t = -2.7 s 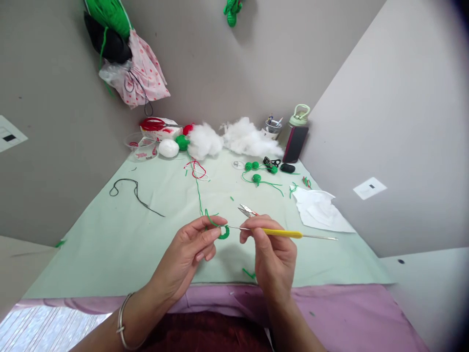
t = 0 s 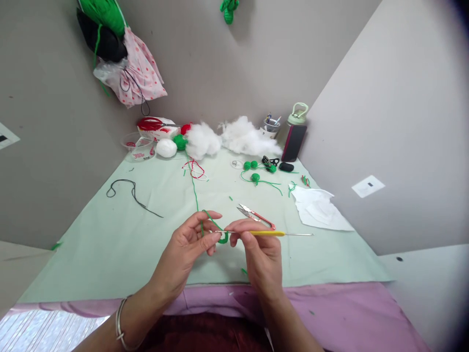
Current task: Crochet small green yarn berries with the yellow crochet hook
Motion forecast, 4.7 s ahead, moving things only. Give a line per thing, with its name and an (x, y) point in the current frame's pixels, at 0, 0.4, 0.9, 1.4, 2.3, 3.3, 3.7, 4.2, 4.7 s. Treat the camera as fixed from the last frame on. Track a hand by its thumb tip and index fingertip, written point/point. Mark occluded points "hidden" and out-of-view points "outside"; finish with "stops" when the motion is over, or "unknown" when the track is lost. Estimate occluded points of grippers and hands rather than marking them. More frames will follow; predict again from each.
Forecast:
yellow crochet hook: (266, 233) (263, 265) (268, 246) (275, 229) (268, 247) (279, 245) (268, 254) (240, 284) (247, 283)
small green crocheted ring: (223, 238) (223, 239) (228, 238) (223, 238) (227, 239) (215, 242) (232, 251) (230, 248) (234, 244)
left hand: (223, 229)/(222, 218) (225, 231)/(216, 203) (230, 235)/(221, 206) (224, 231)/(227, 214) (228, 234)/(223, 208) (216, 232)/(227, 217) (232, 245)/(231, 217) (228, 237)/(232, 218) (233, 239)/(231, 215)
right hand: (243, 230)/(233, 232) (236, 244)/(223, 239) (241, 234)/(230, 233) (257, 228)/(247, 231) (240, 236)/(229, 235) (253, 237)/(245, 239) (241, 240)/(232, 240) (234, 256)/(220, 250) (236, 247)/(226, 242)

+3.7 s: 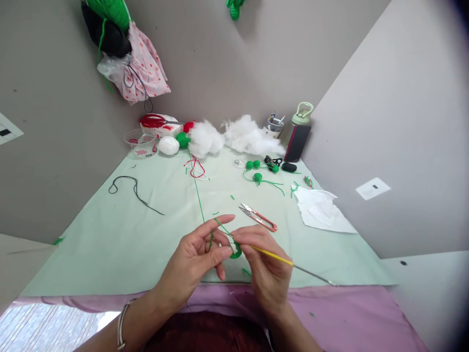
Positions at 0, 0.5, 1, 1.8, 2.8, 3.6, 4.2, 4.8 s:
yellow crochet hook: (273, 255) (244, 285) (251, 284) (279, 257) (287, 239) (246, 288) (269, 274) (283, 234)
small green crocheted ring: (235, 250) (233, 247) (237, 243) (230, 242) (227, 242) (233, 245) (235, 247) (236, 249)
left hand: (235, 244)/(234, 216) (232, 237)/(236, 217) (237, 238)/(234, 214) (230, 237)/(229, 211) (226, 233)/(233, 217) (234, 238)/(234, 212) (235, 238)/(236, 215) (235, 242)/(238, 221)
right hand: (244, 239)/(236, 240) (237, 256)/(223, 250) (240, 246)/(230, 241) (246, 245)/(235, 241) (262, 233)/(253, 234) (239, 255)/(226, 251) (245, 246)/(236, 240) (259, 235)/(249, 240)

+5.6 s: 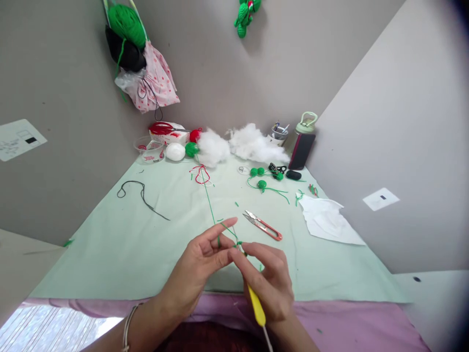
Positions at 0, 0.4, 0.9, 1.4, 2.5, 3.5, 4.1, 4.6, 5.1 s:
yellow crochet hook: (255, 298) (292, 242) (287, 267) (280, 260) (252, 301) (287, 245) (254, 303) (266, 286) (284, 251)
small green crocheted ring: (239, 247) (229, 251) (233, 253) (238, 252) (237, 252) stops
left hand: (240, 246)/(238, 220) (229, 243)/(236, 227) (234, 247)/(234, 220) (238, 250)/(232, 215) (238, 248)/(239, 223) stops
right hand: (245, 258)/(233, 252) (273, 241)/(261, 245) (252, 255)/(240, 251) (252, 248)/(241, 247) (242, 266)/(232, 261) (266, 244)/(257, 247) (242, 266)/(228, 264) (246, 255)/(237, 248) (260, 247)/(251, 247)

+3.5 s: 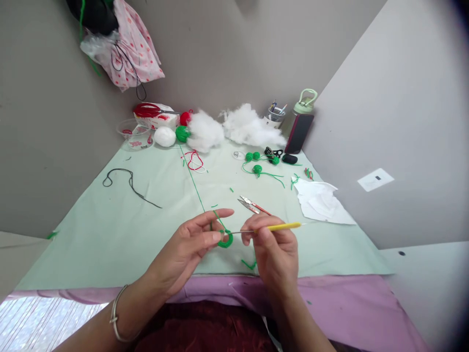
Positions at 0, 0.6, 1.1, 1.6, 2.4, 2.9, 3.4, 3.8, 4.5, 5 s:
yellow crochet hook: (281, 227) (246, 285) (259, 269) (278, 233) (278, 232) (283, 228) (291, 242) (258, 279) (266, 267) (240, 289)
small green crocheted ring: (225, 239) (228, 237) (229, 239) (228, 239) (233, 241) (231, 233) (230, 233) (221, 231) (217, 223) (219, 221)
left hand: (226, 231)/(232, 213) (227, 231)/(233, 210) (231, 228)/(232, 208) (229, 230)/(233, 212) (234, 235)/(235, 213) (229, 228)/(228, 208) (228, 230)/(227, 213) (219, 230)/(229, 223) (212, 224)/(222, 213) (219, 220)/(219, 210)
right hand: (259, 227)/(250, 230) (234, 250)/(220, 249) (239, 239)/(229, 232) (253, 230)/(244, 230) (252, 230)/(241, 231) (258, 226)/(248, 229) (258, 236)/(246, 236) (236, 248)/(221, 245) (233, 239)/(222, 238) (228, 245)/(213, 243)

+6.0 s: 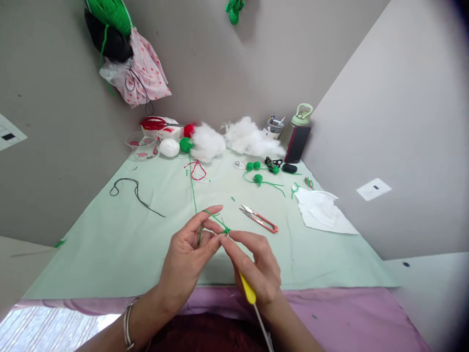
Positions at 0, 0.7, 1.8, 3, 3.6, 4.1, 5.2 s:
yellow crochet hook: (246, 284) (271, 243) (282, 246) (247, 307) (287, 250) (272, 260) (264, 231)
small green crocheted ring: (226, 233) (231, 243) (233, 242) (224, 232) (222, 241) (221, 242) (221, 247)
left hand: (226, 230)/(222, 209) (232, 236)/(231, 213) (232, 233)/(228, 211) (224, 231)/(221, 213) (225, 231)/(224, 205) (232, 241)/(223, 205) (233, 248)/(227, 211)
right hand: (234, 252)/(221, 240) (249, 238)/(236, 239) (261, 239)/(246, 242) (227, 256)/(215, 251) (258, 242)/(246, 241) (244, 251)/(231, 250) (255, 226)/(247, 236)

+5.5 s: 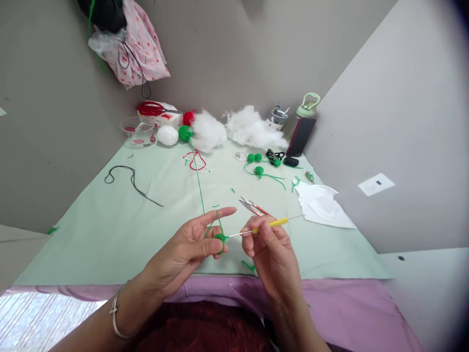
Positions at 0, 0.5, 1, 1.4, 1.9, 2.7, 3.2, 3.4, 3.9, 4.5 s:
yellow crochet hook: (270, 225) (274, 240) (283, 232) (288, 233) (239, 257) (224, 266) (226, 273) (222, 250) (261, 201) (240, 228)
small green crocheted ring: (220, 242) (227, 237) (227, 231) (225, 231) (221, 230) (212, 243) (216, 248) (209, 233) (209, 226) (211, 233)
red-handled thread snips: (257, 208) (257, 208) (257, 208) (257, 208) (257, 208) (246, 217) (231, 224) (248, 202) (258, 202) (258, 202)
left hand: (230, 242)/(234, 210) (232, 228)/(228, 202) (228, 222)/(221, 196) (230, 223)/(227, 200) (226, 220)/(226, 204) (222, 229)/(222, 201) (227, 232)/(228, 206) (219, 218)/(217, 197) (216, 215)/(212, 200) (222, 230)/(227, 234)
right hand: (262, 218)/(252, 230) (243, 233)/(232, 232) (252, 229)/(240, 228) (260, 226)/(251, 226) (233, 234)/(224, 219) (241, 219)/(237, 212) (228, 227)/(223, 217) (242, 211)/(242, 198) (249, 204)/(242, 205) (229, 220)/(230, 236)

